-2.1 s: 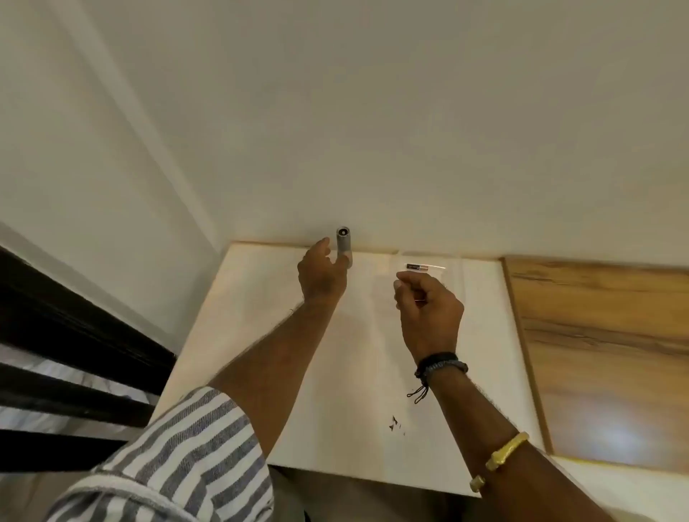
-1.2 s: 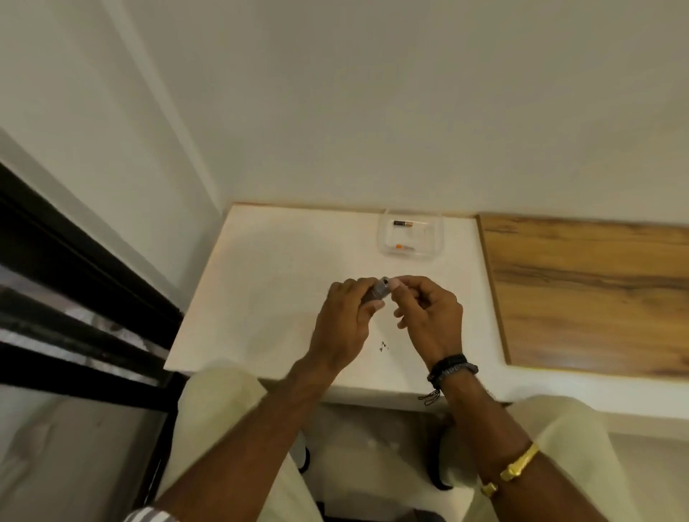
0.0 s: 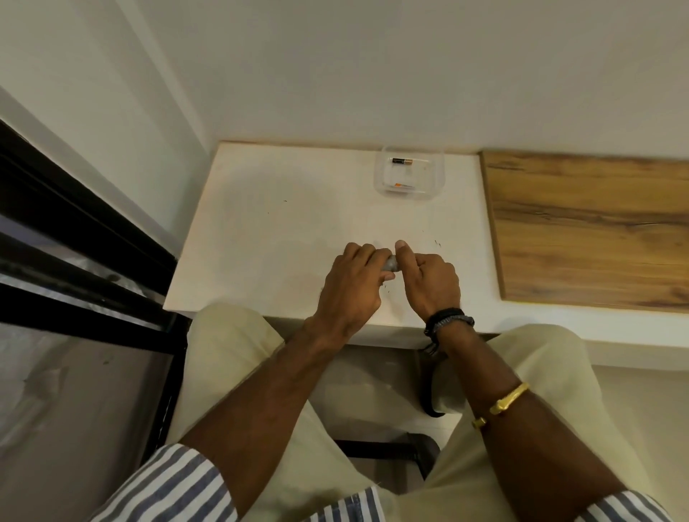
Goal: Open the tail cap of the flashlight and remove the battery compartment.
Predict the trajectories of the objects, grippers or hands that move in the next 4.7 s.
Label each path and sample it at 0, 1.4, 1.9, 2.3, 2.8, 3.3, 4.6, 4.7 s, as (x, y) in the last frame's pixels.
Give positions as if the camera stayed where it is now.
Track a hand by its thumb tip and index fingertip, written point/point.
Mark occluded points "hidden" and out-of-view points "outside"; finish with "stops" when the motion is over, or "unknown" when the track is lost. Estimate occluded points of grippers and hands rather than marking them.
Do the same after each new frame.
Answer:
gray flashlight body: (382, 265) (377, 265) (375, 268) (372, 268) (372, 269) (375, 269) (366, 246) (367, 247)
round flashlight tail cap: (395, 263) (390, 264) (390, 266) (387, 266) (389, 267) (392, 268) (415, 246) (415, 249)
left hand: (376, 279)/(383, 258) (377, 270)/(377, 256) (373, 271)/(373, 257) (371, 272)/(373, 257) (372, 274)/(373, 258) (373, 273)/(372, 256) (368, 252)/(364, 234) (370, 252)/(366, 234)
right hand: (402, 240)/(400, 282) (395, 248)/(395, 264) (388, 268)/(385, 257) (386, 263)/(390, 248) (384, 269)/(387, 250) (387, 276)/(385, 255) (410, 248)/(416, 244) (409, 250)/(415, 247)

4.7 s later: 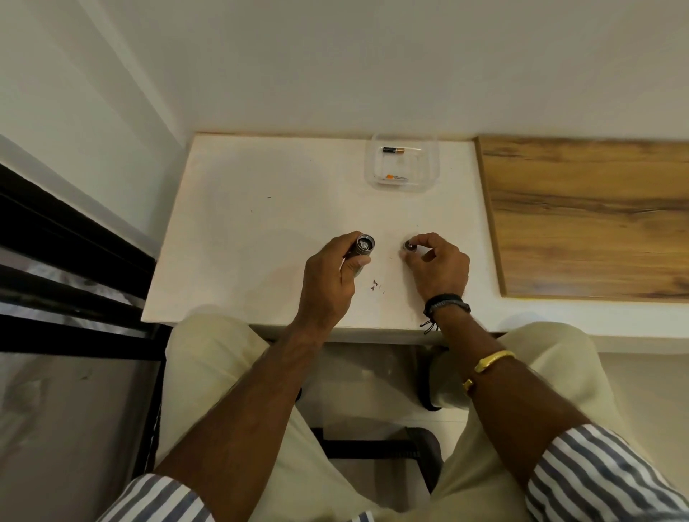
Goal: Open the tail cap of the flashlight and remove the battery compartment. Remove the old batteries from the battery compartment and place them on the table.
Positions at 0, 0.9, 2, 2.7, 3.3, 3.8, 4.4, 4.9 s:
gray flashlight body: (360, 249) (380, 257) (347, 224) (350, 232) stops
black battery holder: (365, 244) (388, 260) (402, 243) (394, 242) (367, 265) (377, 274) (370, 264) (371, 266)
left hand: (363, 253)/(358, 234) (371, 248)/(375, 245) (349, 232)/(341, 215) (330, 239)/(328, 221) (372, 272)/(369, 250) (377, 281)/(382, 258) (376, 266)/(369, 248) (364, 266)/(370, 249)
right hand: (404, 247)/(410, 243) (393, 262)/(385, 244) (411, 253)/(412, 245) (402, 262)/(402, 243) (381, 268)/(380, 261) (384, 270)/(382, 266) (385, 263)/(381, 257) (438, 251)/(434, 246)

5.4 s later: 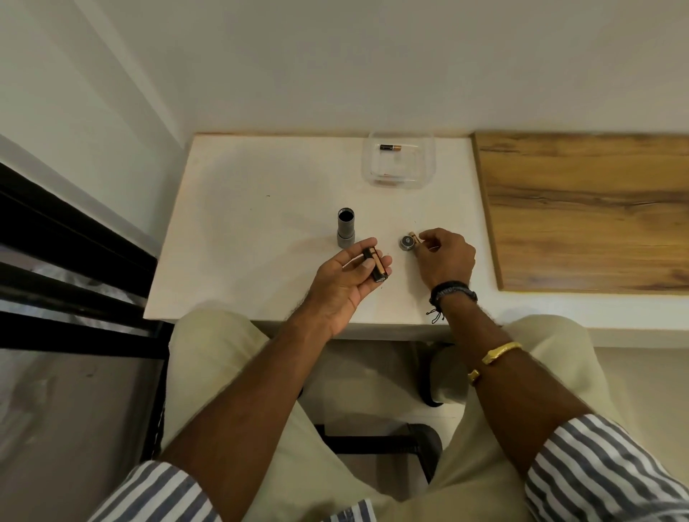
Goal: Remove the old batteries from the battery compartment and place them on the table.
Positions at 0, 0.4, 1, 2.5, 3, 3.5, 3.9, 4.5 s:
copper-colored battery: (378, 263) (379, 264) (371, 261) hidden (391, 248) (424, 234) (420, 240) hidden
copper-colored battery: hidden hidden hidden hidden hidden (374, 258) (370, 262) (363, 267)
left hand: (372, 265)/(376, 248) (376, 261)/(381, 243) (363, 255)/(370, 242) (378, 265)/(384, 250) (359, 250)/(360, 241) (365, 253)/(372, 240) (358, 246)/(376, 244) (359, 257)/(374, 252)
right hand: (417, 241)/(421, 235) (420, 245)/(428, 236) (389, 254)/(378, 243) (392, 271)/(385, 251) (394, 249)/(394, 238) (433, 239)/(428, 224) (424, 238)/(422, 231) (400, 244)/(398, 229)

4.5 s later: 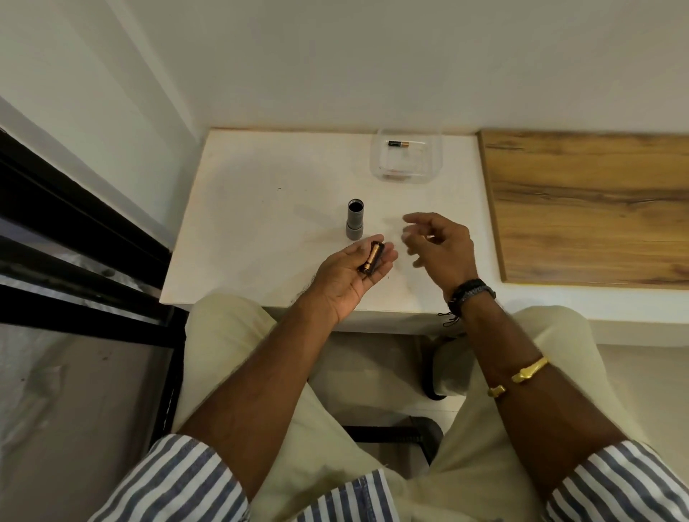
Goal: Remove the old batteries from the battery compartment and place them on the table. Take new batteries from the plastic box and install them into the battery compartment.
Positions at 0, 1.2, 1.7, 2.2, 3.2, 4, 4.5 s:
black battery holder: (372, 258) (381, 262) (378, 248) (372, 248) (355, 175) (330, 173) (345, 186)
copper-colored battery: (372, 256) (385, 258) (381, 257) (440, 232) (431, 231) stops
orange and silver battery: hidden hidden hidden hidden (401, 167) (396, 172) (392, 155)
left hand: (369, 247)/(383, 242) (373, 257)/(379, 246) (374, 253)/(377, 241) (371, 250)/(366, 234) (349, 172)/(353, 166) (323, 170)/(328, 165) (336, 183)/(342, 176)
right hand: (408, 234)/(407, 220) (378, 261)/(379, 250) (379, 257)/(384, 252) (443, 237)/(446, 231) (430, 192)/(428, 186) (401, 166)/(393, 166) (400, 154)/(391, 147)

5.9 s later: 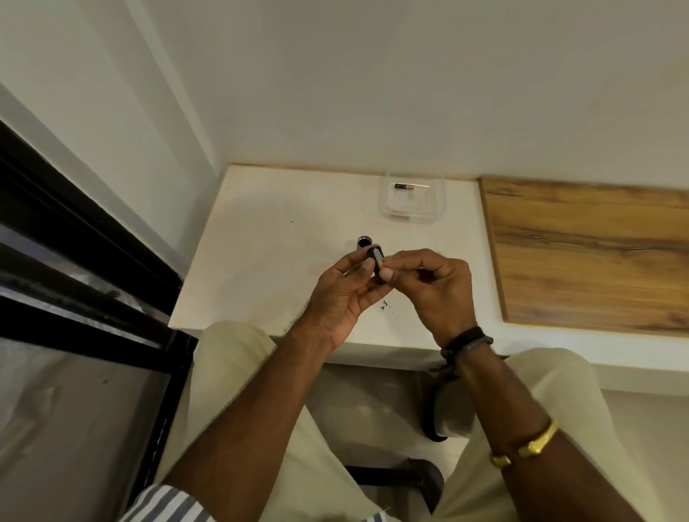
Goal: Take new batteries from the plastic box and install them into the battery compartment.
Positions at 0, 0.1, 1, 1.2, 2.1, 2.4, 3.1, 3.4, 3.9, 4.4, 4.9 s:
black battery holder: (377, 264) (378, 263) (341, 230) (338, 229) (362, 250) (377, 264) (369, 258) (363, 250) (329, 235) (337, 237) (362, 248)
black and copper battery: (405, 186) (405, 186) (403, 186) (403, 187) (397, 235) (396, 252) (369, 253) (365, 248) hidden hidden hidden
left hand: (373, 263)/(379, 251) (373, 264)/(380, 250) (335, 235)/(340, 216) (332, 228)/(339, 214) (358, 249)/(361, 231) (374, 265)/(377, 242) (369, 259)/(372, 240) (356, 245)/(359, 234) (324, 234)/(325, 220) (332, 234)/(332, 222) (356, 246)/(361, 229)
right hand: (385, 274)/(387, 266) (383, 278)/(387, 267) (408, 185)/(407, 178) (407, 191)/(404, 186) (408, 237)/(412, 222) (407, 243)/(414, 237) (377, 262)/(372, 246) (383, 248)/(380, 230) (404, 204)/(398, 200) (399, 206)/(398, 202) (408, 226)/(405, 209)

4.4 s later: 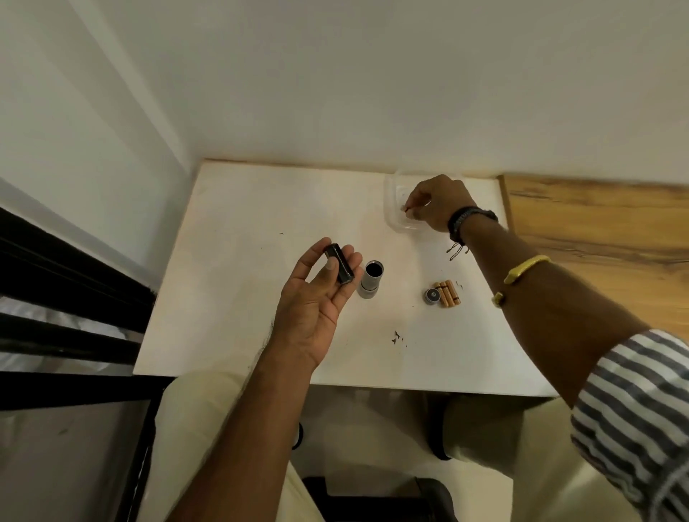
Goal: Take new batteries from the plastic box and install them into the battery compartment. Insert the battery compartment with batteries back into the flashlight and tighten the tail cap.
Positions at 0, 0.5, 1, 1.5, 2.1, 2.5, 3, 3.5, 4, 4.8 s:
gray flashlight body: (371, 279) (371, 279) (371, 279) (371, 279) (371, 279) (371, 279) (371, 273) (390, 315) (398, 319) (398, 316)
black battery holder: (340, 264) (376, 285) (407, 325) (405, 323) (404, 322) (421, 316) (429, 303) (432, 316) (431, 321) (412, 312)
copper-tipped dark battery: (410, 214) (435, 258) (434, 321) (412, 331) (411, 328) hidden hidden hidden hidden hidden
left hand: (335, 263)/(334, 244) (368, 284)/(374, 260) (404, 324)/(410, 297) (401, 322)/(402, 296) (401, 321)/(394, 279) (372, 290)/(369, 279) (384, 279)/(370, 264) (397, 327)/(390, 299) (406, 335)/(399, 305) (401, 330)/(392, 302)
right hand: (410, 213)/(409, 208) (436, 259)/(433, 236) (432, 313)/(437, 296) (419, 319)/(413, 314) (405, 328)/(410, 304) (428, 310)/(429, 293) (438, 304)/(442, 291) (446, 319)/(450, 302) (430, 328)/(435, 308) (432, 293)/(439, 283)

